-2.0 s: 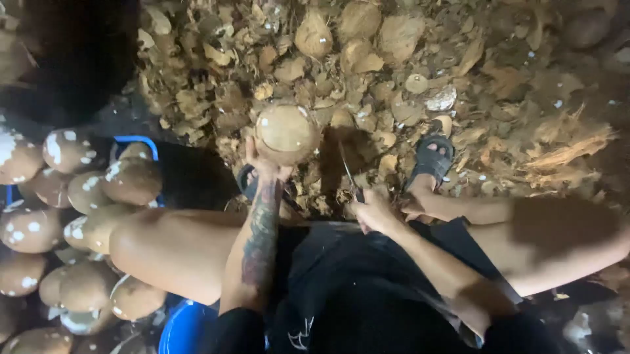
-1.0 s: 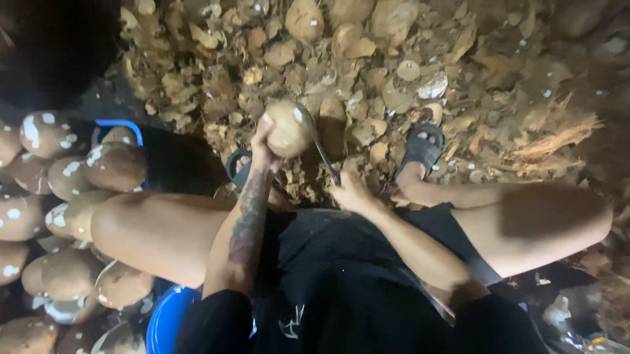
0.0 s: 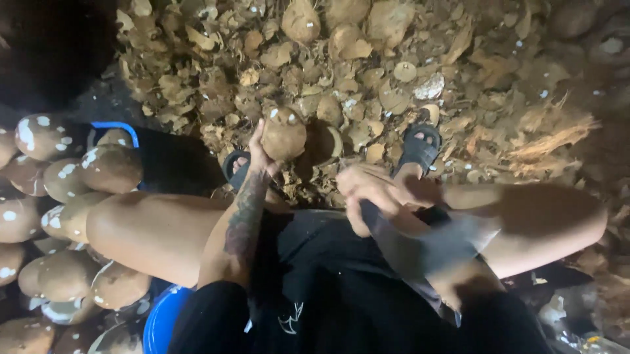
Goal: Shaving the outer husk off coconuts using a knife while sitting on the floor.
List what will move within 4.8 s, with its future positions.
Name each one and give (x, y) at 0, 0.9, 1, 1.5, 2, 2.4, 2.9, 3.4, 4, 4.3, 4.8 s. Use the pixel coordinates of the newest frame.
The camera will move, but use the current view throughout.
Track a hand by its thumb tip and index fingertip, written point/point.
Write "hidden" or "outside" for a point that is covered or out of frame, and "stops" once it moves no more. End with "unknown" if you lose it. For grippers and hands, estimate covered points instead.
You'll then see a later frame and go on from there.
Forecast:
smooth brown coconut with white nicks: (282, 134) (44, 149) outside outside outside outside outside outside outside outside (261, 103)
curved machete knife: (423, 248) (270, 166) (206, 207) outside outside outside outside outside (105, 350) (222, 203) (305, 123)
left hand: (260, 115)/(283, 114) (76, 194)/outside outside outside outside outside outside outside outside outside (227, 87)/(255, 83)
right hand: (335, 195)/(342, 184) (303, 241)/(297, 237) (273, 280)/(265, 276) outside outside outside outside outside outside (250, 268)/(251, 270) (320, 163)/(323, 146)

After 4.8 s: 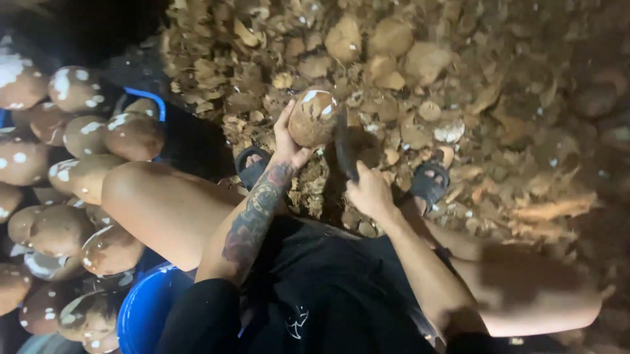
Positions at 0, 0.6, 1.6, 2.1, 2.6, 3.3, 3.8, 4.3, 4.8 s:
smooth brown coconut with white nicks: (313, 118) (315, 130) (317, 139) (320, 136) (320, 145) (313, 131) (321, 139) (324, 140) (329, 139)
curved machete knife: (344, 146) (455, 205) (467, 295) (338, 175) (346, 172) (364, 181) (359, 196) (350, 176) (363, 161)
left hand: (289, 97)/(312, 99) (293, 112)/(314, 114) (293, 120)/(313, 126) (292, 118)/(314, 119) (305, 118)/(320, 124) (279, 115)/(311, 114) (306, 125)/(321, 126) (310, 132)/(318, 128) (320, 133)/(322, 121)
right hand: (348, 185)/(354, 170) (366, 201)/(373, 210) (378, 231)/(379, 231) (343, 215)/(346, 215) (343, 202)/(346, 216) (361, 208)/(363, 217) (352, 209)/(351, 214) (348, 208)/(350, 201) (358, 203)/(362, 213)

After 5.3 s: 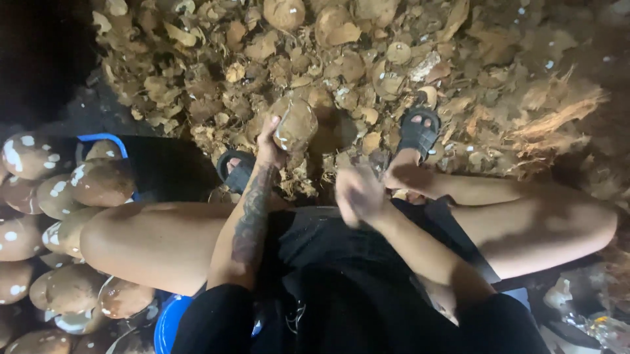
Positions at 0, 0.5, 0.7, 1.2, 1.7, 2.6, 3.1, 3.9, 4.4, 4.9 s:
smooth brown coconut with white nicks: (293, 122) (290, 131) (291, 128) (286, 123) (283, 121) (294, 128) (290, 130) (288, 126) (287, 121) (280, 123)
curved machete knife: (362, 172) (410, 211) (341, 171) (322, 157) (330, 147) (342, 142) (343, 141) (376, 166) (362, 141) (341, 144)
left hand: (271, 119)/(283, 112) (261, 113)/(282, 110) (257, 112)/(281, 106) (256, 112)/(276, 107) (252, 113)/(275, 106) (266, 116)/(284, 109) (255, 111)/(282, 107) (256, 110)/(279, 107) (251, 106)/(276, 100) (249, 105)/(275, 100)
right hand: (336, 194)/(341, 195) (347, 192)/(350, 195) (334, 181)/(332, 180) (326, 184)/(331, 183) (337, 191)/(343, 198) (339, 178)/(342, 181) (344, 180)/(350, 191) (339, 208)/(347, 213) (349, 183)/(355, 180) (344, 184)/(347, 190)

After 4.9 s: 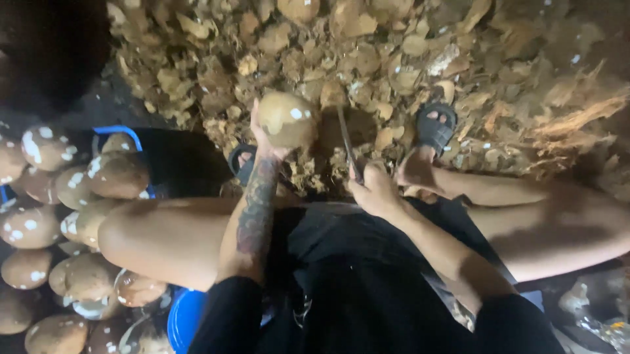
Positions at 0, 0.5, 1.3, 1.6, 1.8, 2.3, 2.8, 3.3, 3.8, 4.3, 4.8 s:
smooth brown coconut with white nicks: (286, 121) (286, 116) (299, 128) (298, 125) (297, 132) (303, 135) (303, 138) (300, 122) (296, 129) (289, 132) (294, 128)
curved machete knife: (348, 143) (350, 140) (359, 145) (330, 156) (333, 147) (343, 163) (322, 154) (340, 134) (328, 153) (330, 142) (402, 209)
left hand: (256, 103)/(282, 99) (244, 108)/(279, 95) (265, 112)/(292, 108) (269, 114)/(293, 111) (263, 118)/(291, 113) (274, 122)/(297, 111) (291, 115)/(306, 123) (271, 116)/(295, 109) (271, 113)/(289, 108) (265, 116)/(287, 108) (266, 115)/(286, 109)
right hand: (350, 183)/(353, 189) (351, 180)/(355, 187) (351, 174)/(353, 177) (337, 182)/(342, 188) (344, 185)/(348, 185) (339, 182)/(345, 188) (344, 187)/(347, 178) (331, 180)/(333, 175) (337, 184)/(340, 186) (326, 186)/(332, 180) (330, 197)/(340, 194)

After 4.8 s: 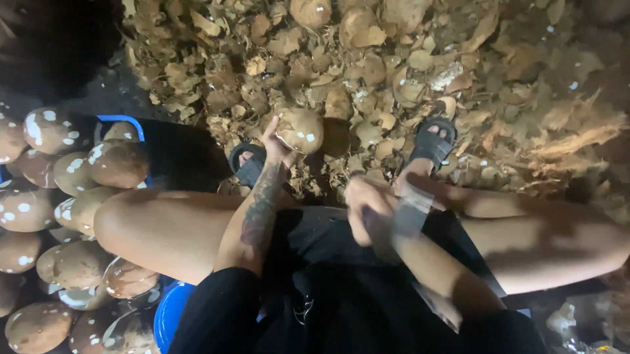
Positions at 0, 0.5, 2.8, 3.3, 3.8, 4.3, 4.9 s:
curved machete knife: (406, 221) (366, 155) (341, 205) (336, 147) (341, 147) (365, 121) (373, 102)
left hand: (274, 115)/(294, 111) (251, 102)/(292, 100) (275, 106)/(296, 107) (279, 105)/(301, 108) (271, 113)/(292, 111) (274, 98)/(303, 95) (288, 117)/(298, 114)
right hand: (335, 203)/(345, 201) (353, 203)/(354, 199) (352, 194)/(352, 186) (344, 178)/(348, 169) (344, 175)/(349, 162) (363, 150)/(376, 131) (341, 128)/(347, 126)

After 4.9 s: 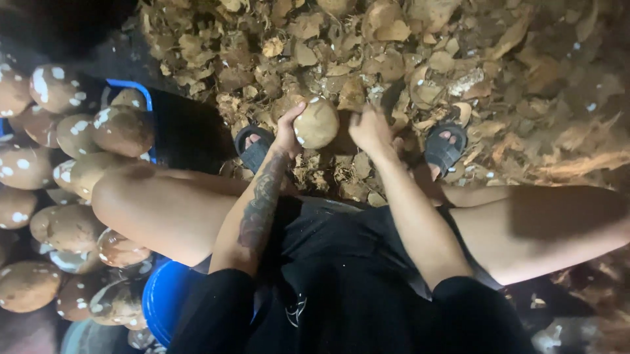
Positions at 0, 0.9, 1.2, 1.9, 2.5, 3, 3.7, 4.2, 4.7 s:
smooth brown coconut with white nicks: (316, 123) (11, 177) outside hidden hidden hidden hidden hidden hidden
curved machete knife: (389, 100) hidden hidden hidden (380, 147) stops
hairy tan coconut: (385, 22) (385, 22) (385, 22) (385, 22) (385, 22) (385, 22) (385, 22) (379, 35) (386, 12)
left hand: (303, 104)/(313, 103) outside/(8, 194) outside outside (265, 136)/(271, 91) (278, 114)/(270, 70) (214, 113)/(205, 85) (222, 107)/(210, 79) (219, 100)/(215, 59)
right hand: (355, 121)/(360, 121) outside (58, 197)/(34, 179) outside (487, 75)/(481, 77) (453, 108)/(457, 107) (364, 47)/(377, 36) (354, 30)/(357, 18) outside

